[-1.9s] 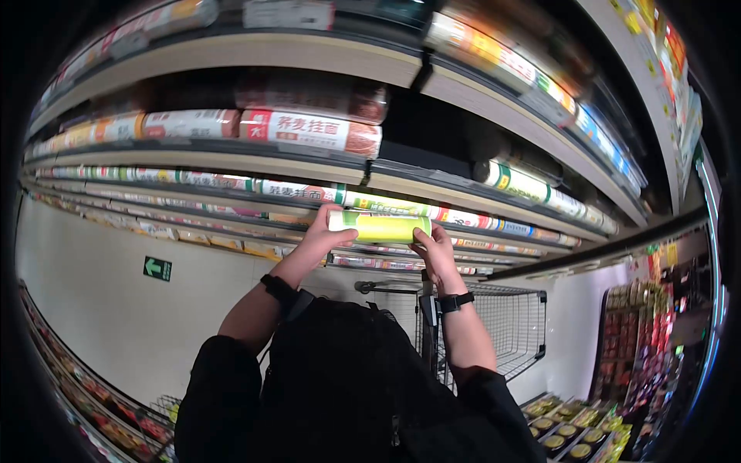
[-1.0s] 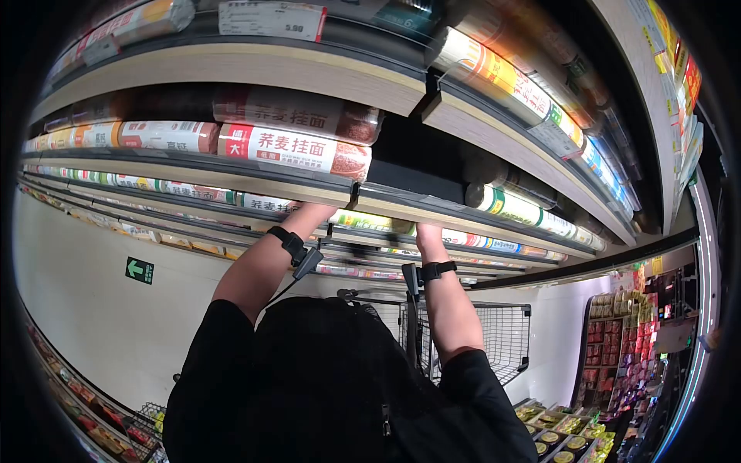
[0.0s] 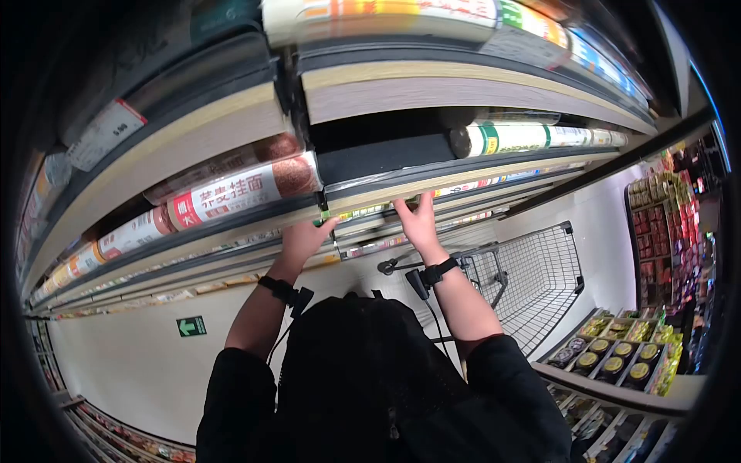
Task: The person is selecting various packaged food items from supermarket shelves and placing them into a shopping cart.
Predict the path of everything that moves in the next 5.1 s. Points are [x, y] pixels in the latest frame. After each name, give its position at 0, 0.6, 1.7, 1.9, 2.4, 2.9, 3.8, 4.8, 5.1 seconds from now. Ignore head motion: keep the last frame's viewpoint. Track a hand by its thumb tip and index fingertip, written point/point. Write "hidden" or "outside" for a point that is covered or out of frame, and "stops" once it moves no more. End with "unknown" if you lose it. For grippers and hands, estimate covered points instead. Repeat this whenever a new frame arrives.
green noodle roll: [364, 212] [362, 212] [388, 245] [383, 226] [338, 211] hidden hidden hidden hidden
wire shopping cart: [515, 289] [515, 289] [515, 289] [515, 289] [515, 289] [515, 289] [515, 289] [472, 339] [446, 345]
left hand: [335, 219]/[319, 213] [329, 232]/[315, 211] [320, 152]/[302, 138] [301, 156]/[285, 145] [280, 170]/[267, 160] [279, 163]/[267, 155] [324, 191]/[320, 183] [280, 413]/[283, 411] [270, 415]/[274, 413]
right hand: [394, 197]/[411, 183] [400, 191]/[407, 194] [392, 233]/[389, 226] [385, 214]/[382, 209] [377, 176]/[371, 174] [379, 159]/[370, 154] [446, 251]/[451, 251] [425, 338]/[433, 338] [402, 349]/[413, 341]

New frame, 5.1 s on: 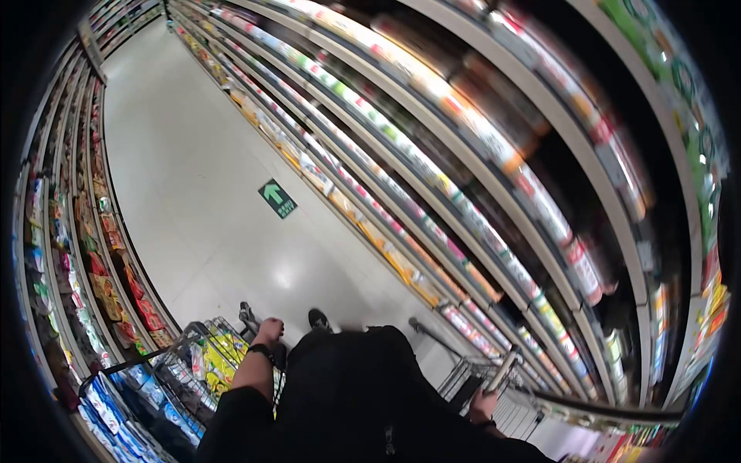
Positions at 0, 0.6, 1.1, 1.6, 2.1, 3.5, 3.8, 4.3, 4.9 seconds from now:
wire shopping cart: [498, 405] [464, 352] [454, 346] [408, 279] hidden [207, 102] [200, 81] [184, 67] [163, 44]
left hand: [284, 320]/[287, 322] [227, 279]/[231, 281] [188, 279]/[191, 282] [180, 285]/[185, 288] [141, 234]/[145, 234] [112, 185]/[116, 191] [111, 169]/[112, 171] [102, 140]/[104, 141] [96, 126]/[97, 127]
right hand: [484, 384]/[491, 386] [441, 349]/[453, 351] [391, 324]/[406, 327] [402, 245]/[420, 245] [369, 145]/[388, 141] [202, 83]/[210, 81] [192, 71]/[200, 69] [187, 48]/[192, 48] [170, 30]/[174, 31]

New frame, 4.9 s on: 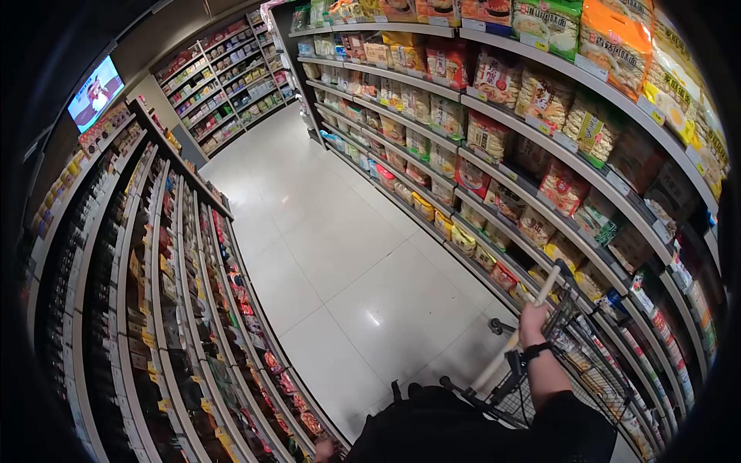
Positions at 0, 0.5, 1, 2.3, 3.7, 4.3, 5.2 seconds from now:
wire shopping cart: [562, 365] [468, 309] [358, 247] [262, 162] [251, 136] [256, 121] [260, 120]
left hand: [335, 435]/[337, 436] [327, 328]/[329, 324] [281, 274]/[280, 275] [256, 213]/[250, 216] [280, 136]/[277, 137] [288, 110]/[285, 116] [286, 98]/[284, 103]
right hand: [528, 297]/[535, 300] [402, 243]/[415, 239] [319, 253]/[323, 256] [363, 225]/[368, 227] [368, 182]/[371, 186] [313, 117]/[315, 122] [300, 97]/[305, 95]

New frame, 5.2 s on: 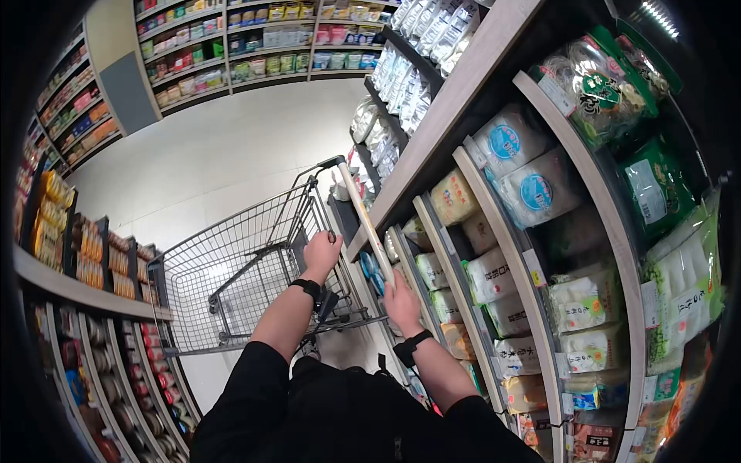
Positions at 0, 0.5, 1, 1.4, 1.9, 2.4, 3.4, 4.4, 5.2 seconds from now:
wire shopping cart: [255, 275] [265, 247] [279, 209] [278, 196] [287, 185] [282, 182] [273, 207] stops
blue and white vermicelli bag: [535, 191] [535, 191] [535, 191] [535, 191] [535, 191] [535, 191] [535, 191] [492, 194] [306, 150]
left hand: [342, 233]/[331, 241] [283, 227]/[283, 236] [281, 197]/[279, 202] [269, 184]/[268, 189] [276, 177]/[276, 184] [279, 180]/[278, 190] [318, 145]/[309, 152] [488, 183]/[507, 157] [306, 165]/[303, 154]
right hand: [389, 283]/[398, 269] [407, 244]/[416, 240] [404, 216]/[416, 215] [525, 173]/[529, 158] [564, 156]/[570, 157] [521, 111]/[529, 113] [547, 203]/[564, 214] [516, 198]/[534, 185] [506, 143]/[519, 147]

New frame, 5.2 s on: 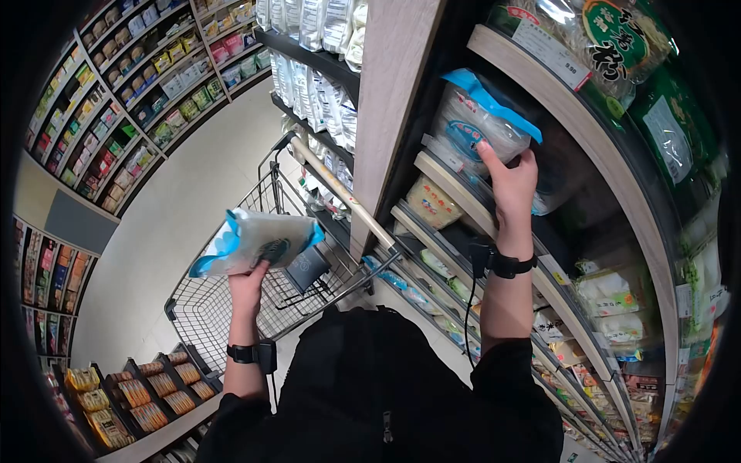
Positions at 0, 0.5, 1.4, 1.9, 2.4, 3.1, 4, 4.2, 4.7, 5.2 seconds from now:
blue and white vermicelli bag: [257, 243] [211, 253] [207, 309] [207, 333] [202, 305] [264, 231] [272, 192] stops
blue and white vermicelli bag: [480, 125] [448, 226] [281, 256] [274, 236] [227, 242] [227, 242] hidden hidden hidden hidden
blue and white vermicelli bag: hidden [490, 138] [490, 138] [490, 138] [490, 138] [490, 138] [490, 138] [490, 138] [490, 138] [485, 100]
blue and white vermicelli bag: [547, 180] [547, 180] [547, 180] [547, 180] [547, 180] [547, 180] [547, 180] [547, 180] [547, 180] [545, 151]
left hand: [267, 259]/[258, 245] [222, 264]/[215, 256] [217, 315]/[218, 309] [221, 338]/[222, 332] [219, 310]/[228, 303] [255, 257]/[249, 255] [251, 239]/[249, 238] [242, 224]/[232, 211] [425, 152]/[434, 135] [475, 105]/[449, 76]
right hand: [483, 142]/[500, 133] [468, 232]/[497, 195] [294, 242]/[302, 233] [306, 240]/[306, 214] [289, 258]/[291, 254] [300, 232]/[304, 222] [304, 242]/[310, 235] [337, 253]/[340, 247] [542, 187]/[554, 182] [540, 169]/[542, 190]

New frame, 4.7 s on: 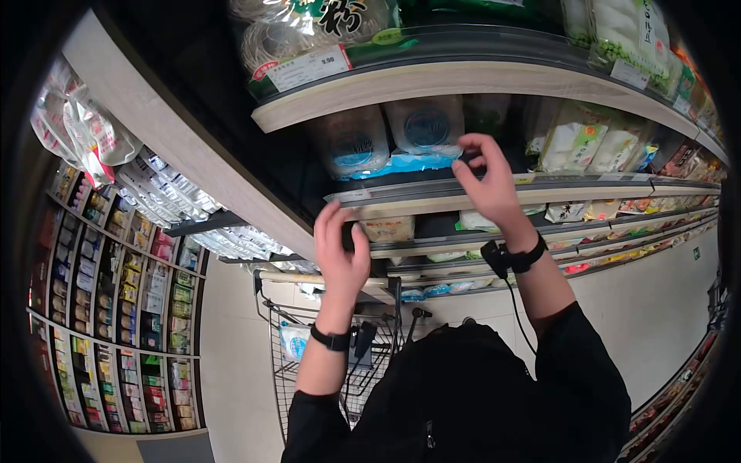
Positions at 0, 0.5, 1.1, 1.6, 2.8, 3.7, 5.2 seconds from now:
blue and white vermicelli bag: [353, 145] [349, 147] [361, 148] [387, 176] [384, 356] [376, 361] [378, 355]
blue and white vermicelli bag: [425, 130] [422, 134] [439, 142] [482, 136] [431, 335] [405, 355] [408, 352]
left hand: [352, 232]/[345, 216] [353, 152]/[316, 151] [374, 161]/[345, 155] [374, 199]/[344, 164] [375, 367]/[373, 350] [371, 365]/[380, 359] [382, 362]/[375, 360]
right hand: [454, 162]/[459, 145] [442, 144]/[463, 151] [448, 145]/[466, 144] [487, 144]/[496, 123] [412, 339]/[393, 320] [385, 342]/[386, 336] [397, 328]/[391, 322]

